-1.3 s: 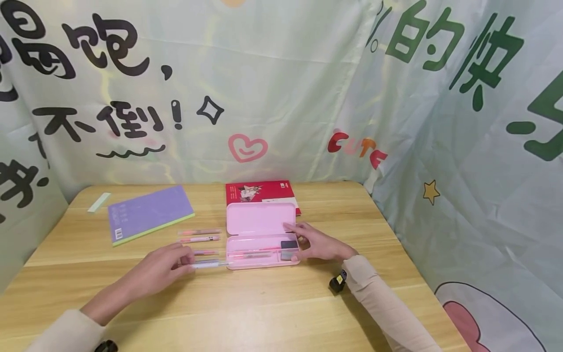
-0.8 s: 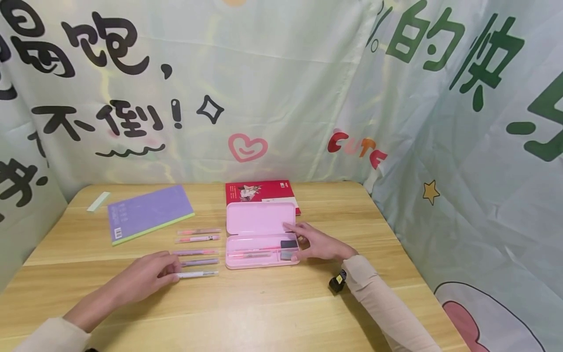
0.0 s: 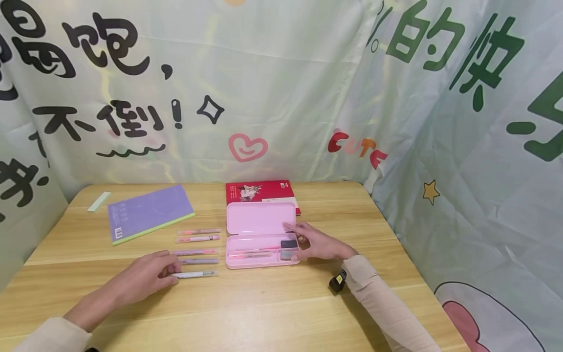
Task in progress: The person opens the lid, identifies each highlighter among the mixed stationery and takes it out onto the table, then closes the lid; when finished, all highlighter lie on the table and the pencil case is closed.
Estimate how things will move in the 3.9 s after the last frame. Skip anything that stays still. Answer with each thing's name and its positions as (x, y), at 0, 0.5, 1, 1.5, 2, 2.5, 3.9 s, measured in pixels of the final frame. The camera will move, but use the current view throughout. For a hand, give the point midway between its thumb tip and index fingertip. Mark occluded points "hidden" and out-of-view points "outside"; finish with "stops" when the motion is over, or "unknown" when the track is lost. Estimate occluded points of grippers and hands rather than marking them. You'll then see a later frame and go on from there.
peach highlighter: (253, 255) (253, 255) (253, 255) (253, 257) (250, 251) (221, 271) (196, 287)
left hand: (184, 280) (215, 260) (237, 260) (238, 261) (236, 258) (205, 276) (184, 292)

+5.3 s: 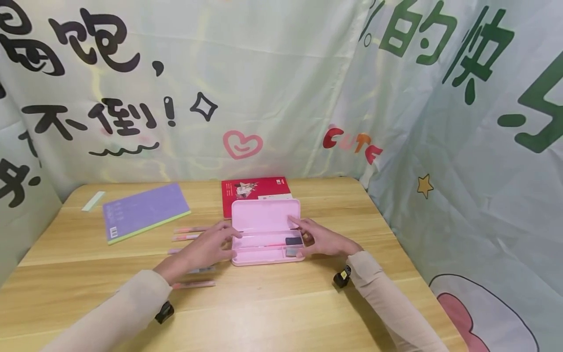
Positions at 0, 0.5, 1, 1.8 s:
right hand: (296, 236) (305, 226) (299, 238) (296, 241)

